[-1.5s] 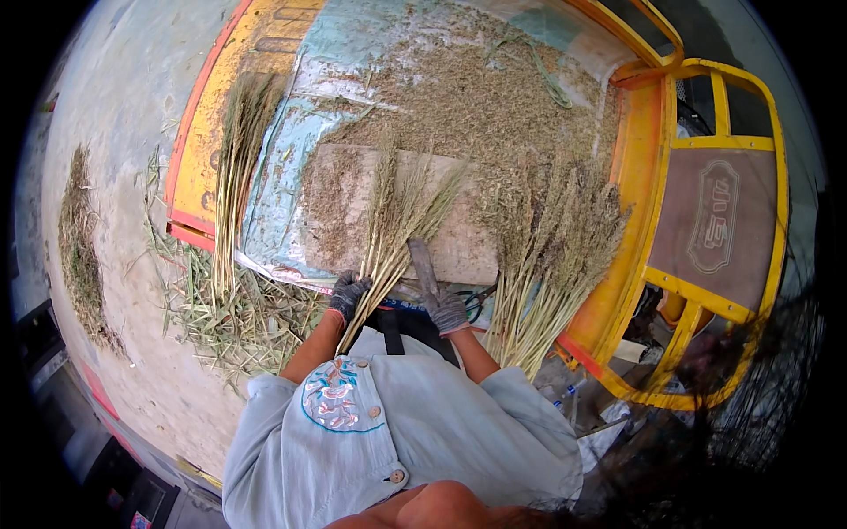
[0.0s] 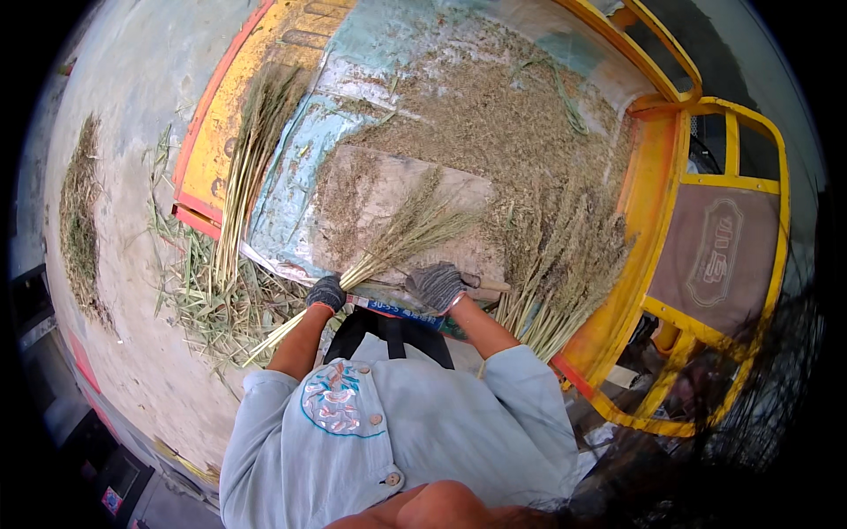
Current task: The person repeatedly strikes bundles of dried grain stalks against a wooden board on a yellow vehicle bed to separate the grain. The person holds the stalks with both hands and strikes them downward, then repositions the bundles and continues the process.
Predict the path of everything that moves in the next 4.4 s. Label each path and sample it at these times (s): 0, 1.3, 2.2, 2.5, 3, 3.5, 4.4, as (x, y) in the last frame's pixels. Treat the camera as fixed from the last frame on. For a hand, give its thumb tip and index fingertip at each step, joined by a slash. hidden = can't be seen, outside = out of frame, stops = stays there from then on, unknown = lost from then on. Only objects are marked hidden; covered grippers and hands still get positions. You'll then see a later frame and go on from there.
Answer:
bundle of thin grain stalks: (381, 257) (370, 251) (368, 253) (371, 250) (367, 253) (362, 252) (374, 235)
cleaver with wooden handle: (421, 279) (454, 231) (413, 239) (400, 232) (459, 191) (459, 186) (411, 282)
left hand: (342, 288)/(340, 282) (329, 282)/(329, 280) (327, 280)/(328, 276) (328, 279)/(329, 276) (318, 291)/(318, 289) (311, 291)/(311, 288) (364, 279)/(360, 281)
right hand: (417, 275)/(428, 271) (452, 244)/(463, 246) (416, 253)/(426, 250) (403, 245)/(415, 246) (455, 201)/(465, 207) (455, 202)/(463, 209) (417, 295)/(428, 294)

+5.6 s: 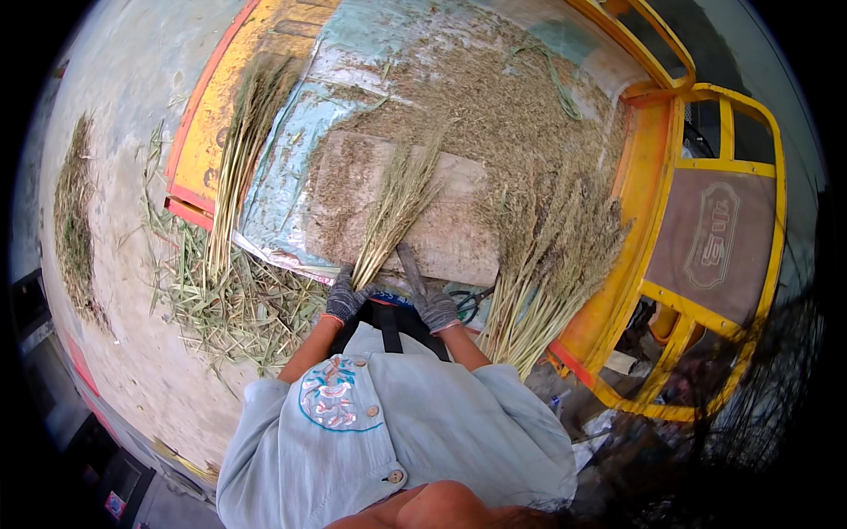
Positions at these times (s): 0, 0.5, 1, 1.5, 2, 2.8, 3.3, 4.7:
bundle of thin grain stalks: (384, 234) (382, 244) (381, 239) (383, 233) (382, 241) (373, 230) (373, 233) (361, 233)
cleaver with wooden handle: (416, 280) (415, 282) (415, 284) (403, 269) (408, 273) (416, 276) (423, 276) (450, 176)
left hand: (370, 287)/(355, 263) (356, 277)/(358, 274) (355, 272)/(363, 268) (373, 287)/(351, 268) (366, 272)/(375, 287) (349, 264)/(353, 285) (357, 271)/(360, 277) (345, 279)/(347, 289)
right hand: (415, 297)/(422, 289) (414, 296)/(417, 284) (417, 299)/(425, 291) (401, 282)/(409, 279) (407, 287)/(410, 282) (421, 285)/(431, 282) (427, 291)/(432, 284) (444, 194)/(454, 198)

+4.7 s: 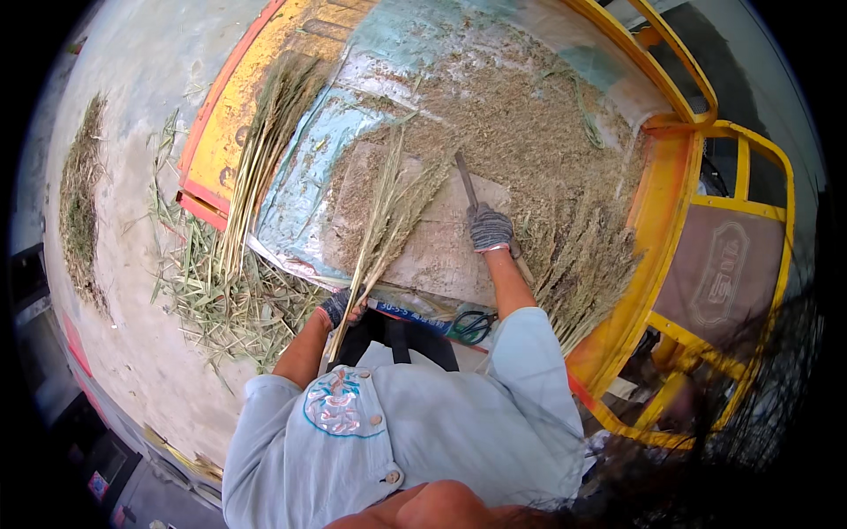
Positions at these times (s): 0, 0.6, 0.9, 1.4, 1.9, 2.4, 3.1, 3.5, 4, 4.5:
bundle of thin grain stalks: (379, 247) (375, 246) (370, 262) (395, 260) (388, 260) (377, 250) (352, 283) (300, 213) (272, 164) hidden
cleaver with wooden handle: (471, 196) (467, 184) (431, 237) (396, 290) (413, 279) (486, 219) (473, 200) (468, 251) (471, 338) (470, 342)
left hand: (360, 293)/(361, 303) (356, 299)/(360, 310) (354, 308)/(360, 317) (374, 305)/(377, 312) (364, 300)/(354, 288) (340, 276)/(340, 274) (319, 328)/(312, 322) (292, 264)/(273, 252) (263, 188)/(254, 184) (296, 197)/(278, 188)
right hand: (464, 214)/(474, 218) (462, 203)/(473, 208) (438, 250)/(448, 250) (407, 297)/(419, 290) (414, 301)/(423, 292) (476, 235)/(484, 242) (472, 210)/(481, 214) (462, 269)/(468, 266) (454, 347)/(461, 341) (460, 357)/(467, 351)

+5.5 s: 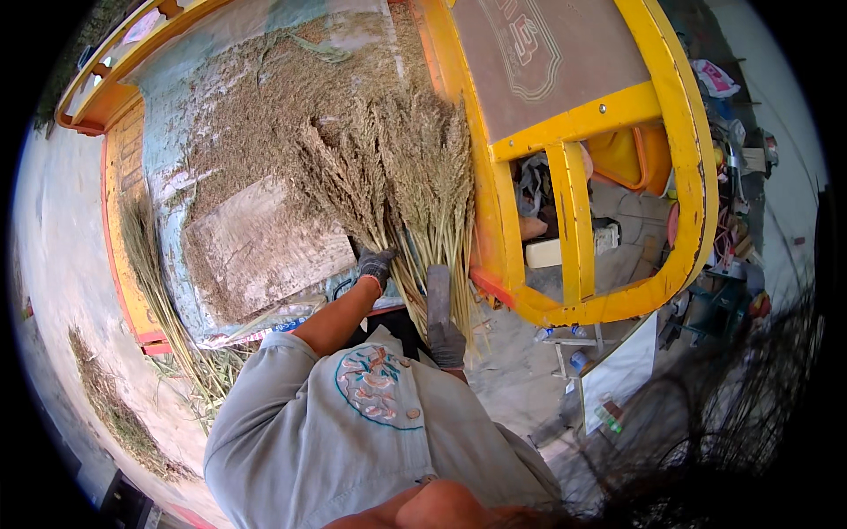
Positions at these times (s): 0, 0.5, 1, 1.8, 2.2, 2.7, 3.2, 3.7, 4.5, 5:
cleaver with wooden handle: (438, 304) (430, 313) (417, 324) (402, 301) (332, 297) (261, 289) (257, 226) (290, 164) (251, 295) (316, 171)
bundle of seed-heavy grain stalks: (372, 231) (353, 233) (351, 225) (233, 197) (246, 273) (250, 269) (251, 268) (248, 270) (250, 287) (252, 294)
left hand: (392, 249)/(379, 246) (375, 243)/(370, 239) (367, 238)/(372, 238) (263, 208)/(254, 209) (245, 295)/(240, 286) (243, 302)/(245, 298) (238, 303)/(241, 303) (235, 306)/(237, 303) (235, 325)/(236, 321) (239, 332)/(236, 326)
right hand: (430, 324)/(439, 327) (423, 330)/(431, 335) (409, 340)/(414, 345) (395, 329)/(405, 330) (333, 327)/(349, 317) (265, 291)/(275, 280) (269, 237)/(281, 231) (285, 178)/(298, 174) (252, 288)/(263, 282) (313, 189)/(327, 188)

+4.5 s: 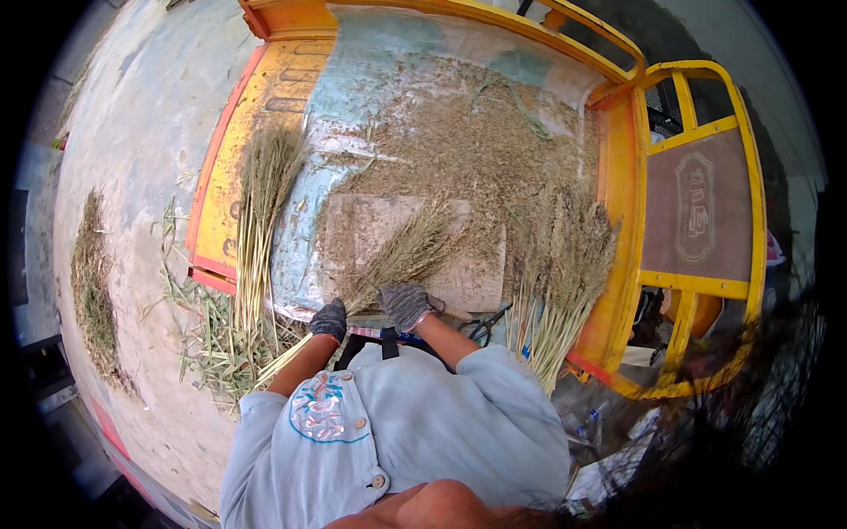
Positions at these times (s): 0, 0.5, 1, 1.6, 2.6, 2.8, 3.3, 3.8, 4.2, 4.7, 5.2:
cleaver with wooden handle: (379, 294) (491, 217) (398, 307) (441, 224) (423, 273) (434, 239) (417, 296) (400, 302) (424, 263) (436, 241) (490, 209)
bundle of seed-heavy grain stalks: (371, 284) (369, 292) (393, 284) (391, 294) (386, 292) (385, 290) (387, 286) stops
left hand: (337, 312)/(336, 308) (338, 321)/(333, 313) (379, 335)/(375, 338) (391, 329)/(385, 336) (387, 338)/(384, 340) (390, 332)/(384, 338) (390, 329)/(384, 334) (384, 327)/(372, 325) (376, 325)/(369, 321) (368, 325)/(362, 322) (372, 330)/(366, 329)
right hand: (385, 289)/(395, 288) (484, 231)/(492, 235) (401, 315)/(409, 307) (446, 240)/(452, 238) (426, 291)/(433, 286) (449, 250)/(451, 245) (425, 294)/(431, 288) (406, 305)/(416, 298) (426, 271)/(437, 272) (442, 254)/(454, 255) (488, 223)/(496, 230)

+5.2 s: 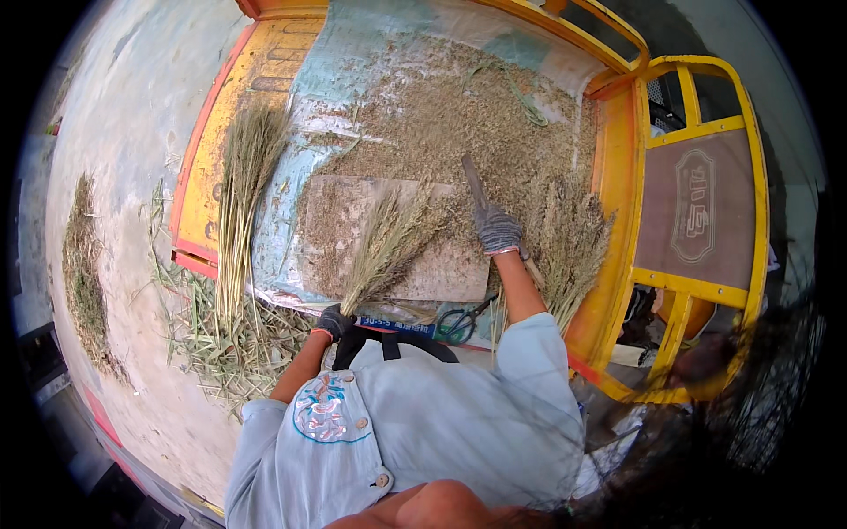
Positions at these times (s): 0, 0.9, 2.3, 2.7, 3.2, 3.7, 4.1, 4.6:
cleaver with wooden handle: (479, 196) (413, 234) (441, 259) (453, 260) (433, 244) (426, 240) (372, 280) (375, 274)
bundle of seed-heavy grain stalks: (369, 268) (378, 269) (430, 155) (378, 213) (364, 244) stops
left hand: (354, 317)/(348, 316) (373, 318)/(360, 309) (417, 181)/(408, 173) (376, 244)/(368, 250) (367, 271)/(349, 273) (360, 277)/(349, 279) (365, 274)/(351, 276) (360, 284)/(347, 280)
right hand: (476, 211)/(486, 217) (423, 237)/(426, 235) (437, 275)/(447, 277) (442, 278)/(449, 282) (442, 255)/(446, 253) (422, 258)/(427, 259) (398, 280)/(405, 280) (398, 271)/(406, 271)

